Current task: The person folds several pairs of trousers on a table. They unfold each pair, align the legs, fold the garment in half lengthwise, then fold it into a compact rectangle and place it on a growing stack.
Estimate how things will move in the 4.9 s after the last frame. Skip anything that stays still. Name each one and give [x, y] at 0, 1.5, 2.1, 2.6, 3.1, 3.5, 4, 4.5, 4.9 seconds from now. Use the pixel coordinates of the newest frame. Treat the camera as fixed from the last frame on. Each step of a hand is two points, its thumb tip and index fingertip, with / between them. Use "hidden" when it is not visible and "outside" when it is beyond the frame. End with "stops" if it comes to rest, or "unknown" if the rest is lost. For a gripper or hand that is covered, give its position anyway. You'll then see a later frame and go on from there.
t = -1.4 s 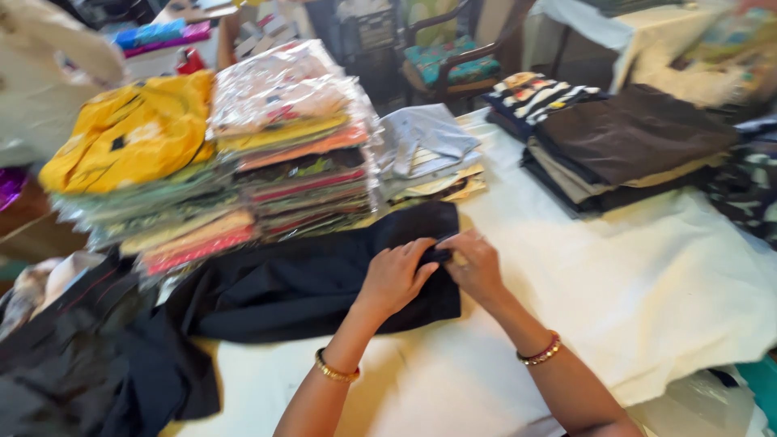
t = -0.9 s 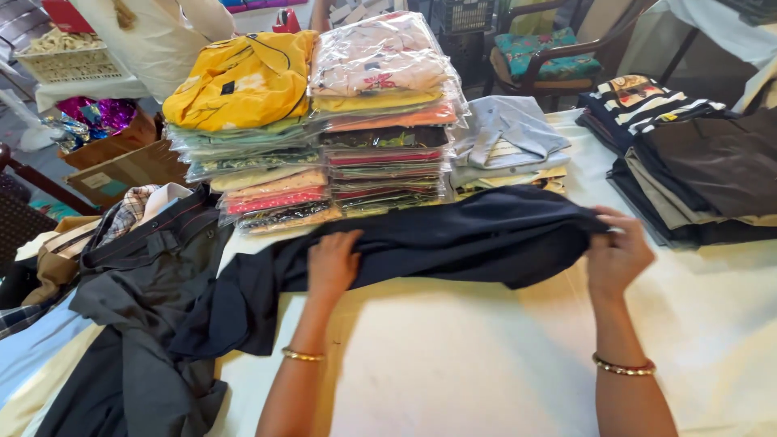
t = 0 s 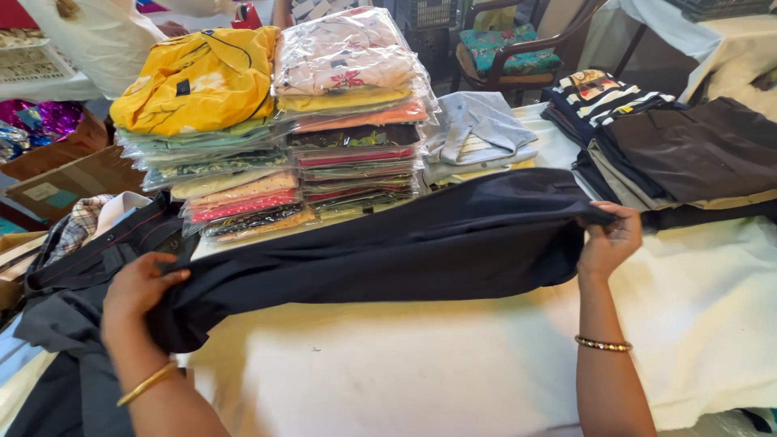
dark navy trousers: [407, 252] [394, 266] [387, 270] [378, 272] [362, 267] stops
left hand: [189, 276]/[183, 256] [351, 239]/[348, 238] [312, 244]/[308, 243] [304, 238]/[302, 239] [427, 274]/[427, 254] [514, 225]/[516, 211] [492, 193]/[487, 203] [490, 171]/[490, 166] [498, 199]/[503, 167]
right hand: [588, 211]/[604, 207] [571, 219]/[578, 210] [576, 219]/[582, 212] [568, 215]/[573, 204] [553, 214]/[563, 188] [542, 218]/[551, 196] [533, 223]/[540, 206] [545, 244]/[548, 228] [534, 232]/[541, 218]

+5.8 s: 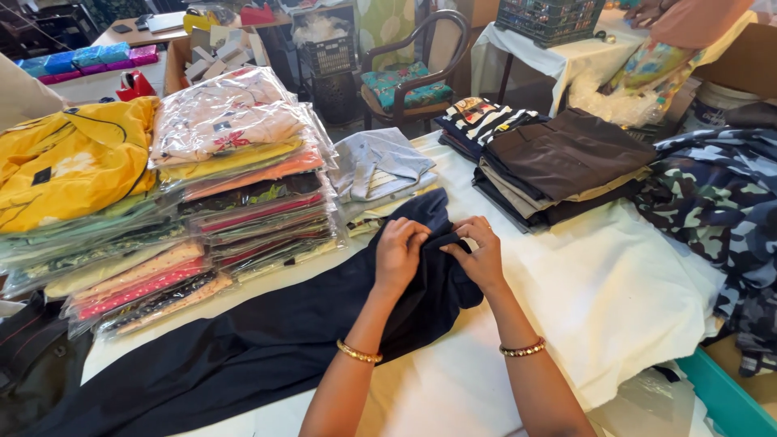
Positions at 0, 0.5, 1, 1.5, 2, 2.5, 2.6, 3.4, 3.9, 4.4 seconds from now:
dark navy trousers: [289, 330] [292, 330] [339, 309] [368, 299] [375, 292] [376, 292] [379, 289] [383, 288] [382, 286] [366, 300]
left hand: [423, 233]/[424, 231] [414, 276]/[416, 255] [193, 385]/[188, 352] [124, 373]/[118, 366] [202, 389]/[190, 372] [119, 409]/[129, 397] [114, 388]/[123, 378] [110, 356]/[101, 348] [134, 411]/[132, 393] outside
right hand: [443, 248]/[456, 239] [450, 241]/[456, 226] [500, 210]/[515, 204] [537, 211]/[548, 197] [535, 216]/[546, 208] [535, 217]/[546, 206] [535, 216]/[544, 205] [539, 206]/[544, 206] [532, 206]/[532, 205] [568, 195]/[561, 191]

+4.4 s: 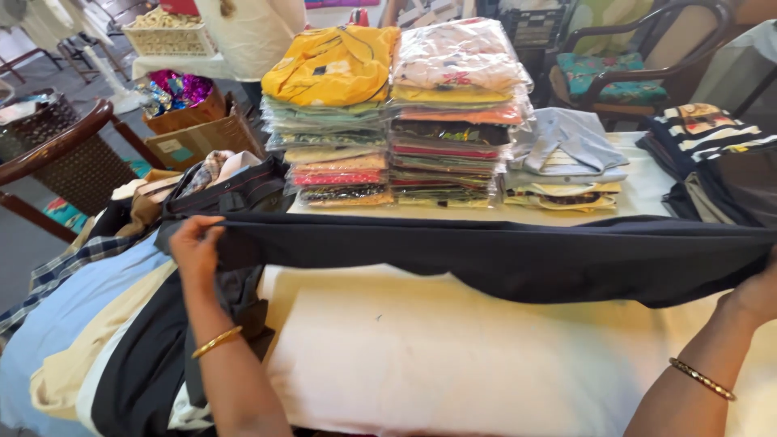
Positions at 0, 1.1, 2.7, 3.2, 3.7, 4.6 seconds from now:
dark navy trousers: [498, 255] [447, 276] [487, 286] [488, 286] [483, 287] [471, 283]
left hand: [225, 228]/[223, 220] [220, 280]/[221, 272] [262, 266]/[266, 254] [242, 210]/[243, 204] [255, 257]/[245, 256] [251, 273]/[227, 274]
right hand: outside/[769, 237] [687, 387]/[701, 365] unknown

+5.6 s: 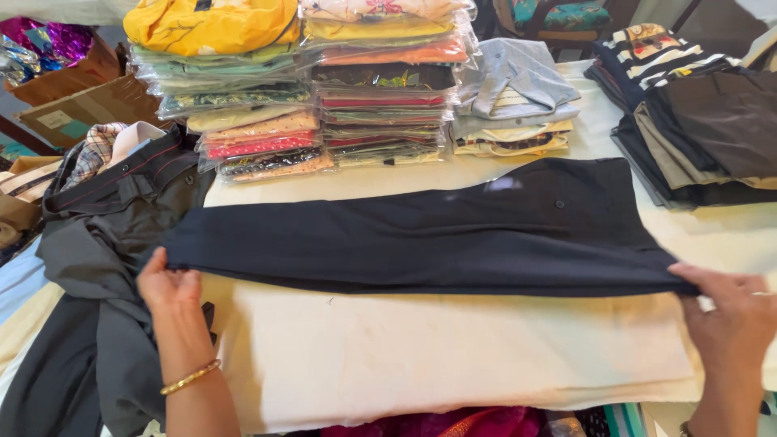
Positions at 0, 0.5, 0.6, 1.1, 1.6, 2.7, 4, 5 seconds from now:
dark navy trousers: [425, 243] [465, 315] [455, 288] [437, 168] [427, 242] [407, 239] [404, 238] [392, 237]
left hand: [162, 250]/[168, 239] [21, 225]/[34, 200] [49, 197]/[73, 177] [115, 200]/[145, 181] [181, 254]/[182, 245] [446, 291]/[460, 274] [556, 309]/[571, 293] [543, 243]/[551, 240]

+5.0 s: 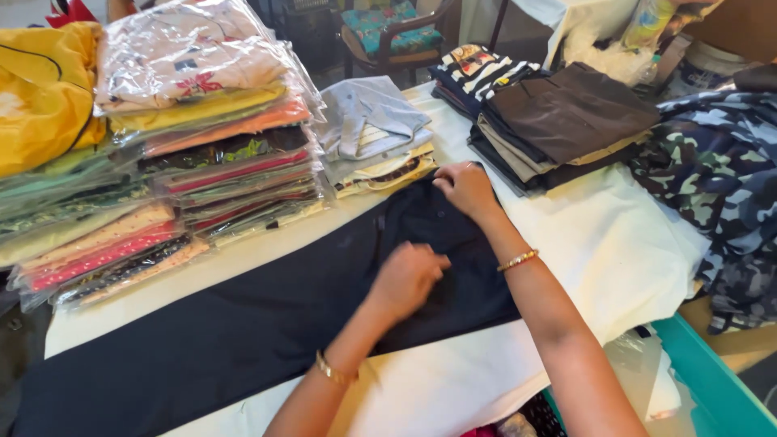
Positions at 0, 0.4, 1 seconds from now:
dark navy trousers: [291, 310] [294, 310] [280, 322]
left hand: [437, 275]/[444, 268] [402, 253]/[391, 219] [397, 249]/[386, 224]
right hand: [430, 187]/[433, 179] [436, 202]/[441, 175] [512, 279]/[498, 250]

